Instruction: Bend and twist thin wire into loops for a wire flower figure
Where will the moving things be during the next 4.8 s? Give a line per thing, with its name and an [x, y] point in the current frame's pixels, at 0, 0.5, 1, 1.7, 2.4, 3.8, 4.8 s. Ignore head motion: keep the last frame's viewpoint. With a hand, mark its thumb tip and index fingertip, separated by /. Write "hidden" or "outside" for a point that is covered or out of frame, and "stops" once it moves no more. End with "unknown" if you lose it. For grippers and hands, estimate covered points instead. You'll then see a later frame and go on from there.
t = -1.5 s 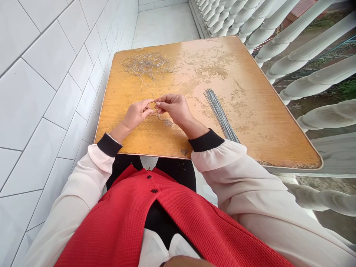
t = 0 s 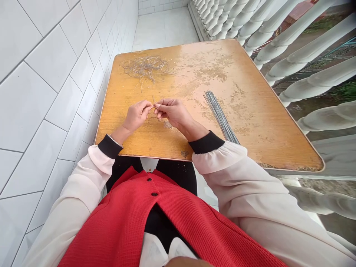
short thin silver wire: [154, 107] [151, 106] [149, 114] [154, 109] [174, 109] [160, 110] [153, 110]
left hand: [151, 107]/[151, 111] [143, 97]/[143, 99] [132, 89]/[133, 93] [135, 88]/[138, 90] [147, 105]/[149, 103] [145, 117]/[145, 121] [146, 118]/[148, 114]
right hand: [149, 105]/[155, 109] [148, 108]/[152, 111] [144, 117]/[148, 117] [150, 111]/[155, 113] [172, 102]/[174, 104] [164, 107]/[161, 109] [162, 117]/[159, 115]

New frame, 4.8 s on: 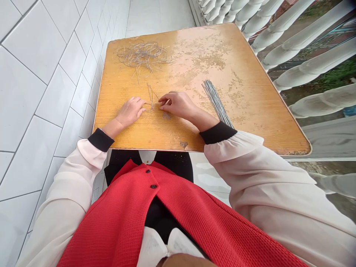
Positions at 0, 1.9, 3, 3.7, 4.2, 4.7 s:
long thin silver wire: hidden [139, 62] [165, 35] [154, 66] [158, 90] [161, 82]
left hand: [143, 109]/[146, 105] [129, 92]/[131, 89] [129, 94]/[132, 92] [145, 74]/[144, 70] [156, 95]/[156, 99] [138, 83]/[139, 83]
right hand: [160, 108]/[156, 105] [142, 64]/[140, 69] [164, 19]/[169, 20] [153, 63]/[158, 64] [161, 85]/[156, 87] [182, 65]/[182, 74]

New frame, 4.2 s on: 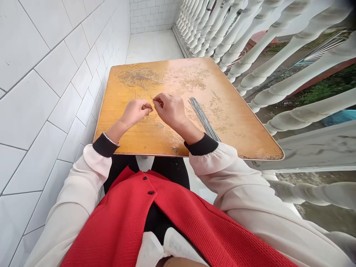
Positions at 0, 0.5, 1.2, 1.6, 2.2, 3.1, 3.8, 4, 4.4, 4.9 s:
long thin silver wire: [152, 105] [155, 99] [162, 96] [152, 100] [151, 107] [150, 110] [158, 99] [153, 102] [153, 104] [151, 110]
left hand: [151, 109]/[150, 112] [136, 99]/[137, 99] [137, 96]/[134, 102] [133, 100]/[132, 101] [145, 104]/[144, 106] [143, 105]/[143, 110] [142, 123]/[142, 126] [143, 111]/[142, 115] [150, 124]/[150, 125] [145, 121]/[146, 120]
right hand: [154, 101]/[151, 103] [170, 87]/[171, 94] [168, 89]/[163, 97] [167, 93]/[165, 98] [150, 101]/[156, 104] [149, 104]/[151, 108] [158, 96]/[158, 101] [153, 99]/[153, 104] [151, 100]/[152, 104] [150, 105]/[150, 106]

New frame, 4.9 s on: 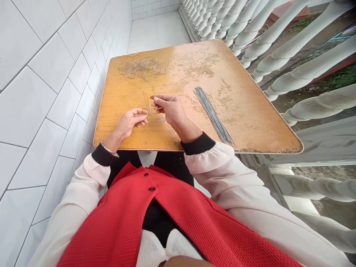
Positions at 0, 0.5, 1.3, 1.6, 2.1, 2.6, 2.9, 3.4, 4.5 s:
long thin silver wire: [152, 104] [151, 102] [162, 94] [155, 99] [153, 97] [145, 105] [147, 102] [146, 104] [146, 106]
left hand: [146, 116]/[147, 114] [139, 111]/[139, 109] [137, 108]/[138, 108] [135, 106]/[138, 106] [135, 103]/[136, 106] [139, 99]/[140, 102] [137, 102]/[141, 102] [141, 109]/[145, 106] [135, 103]/[136, 103]
right hand: [151, 98]/[151, 100] [152, 97]/[152, 100] [157, 94]/[154, 94] [158, 91]/[157, 94] [156, 96]/[155, 97] [146, 106]/[145, 106] [148, 98]/[148, 101] [147, 105]/[146, 105] [150, 104]/[148, 105]

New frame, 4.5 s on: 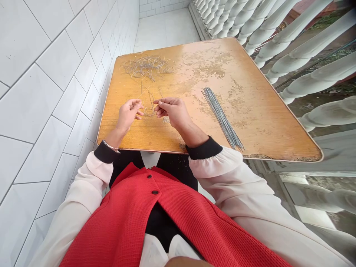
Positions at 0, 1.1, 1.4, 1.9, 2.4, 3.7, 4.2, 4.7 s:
left hand: [141, 102]/[142, 102] [145, 110]/[148, 115] [145, 110]/[146, 117] [147, 114]/[147, 120] [134, 91]/[138, 96] [153, 108]/[154, 110] [141, 77]/[143, 80] [143, 75]/[143, 83]
right hand: [156, 104]/[153, 105] [151, 107]/[149, 109] [150, 106]/[148, 110] [151, 113]/[149, 116] [152, 114]/[150, 119] [153, 109]/[153, 114] [153, 107]/[151, 111] [151, 109]/[149, 112]

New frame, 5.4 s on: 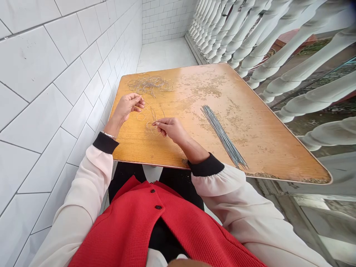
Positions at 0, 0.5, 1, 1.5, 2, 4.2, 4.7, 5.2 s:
left hand: [143, 94]/[141, 102] [141, 100]/[142, 99] [134, 102]/[135, 104] [138, 99]/[136, 102] [135, 96]/[136, 100] [134, 95]/[140, 94] [133, 98]/[137, 102] [133, 100]/[136, 103]
right hand: [155, 124]/[153, 127] [156, 123]/[153, 126] [157, 124]/[154, 127] [156, 123]/[153, 127] [160, 121]/[155, 123] stops

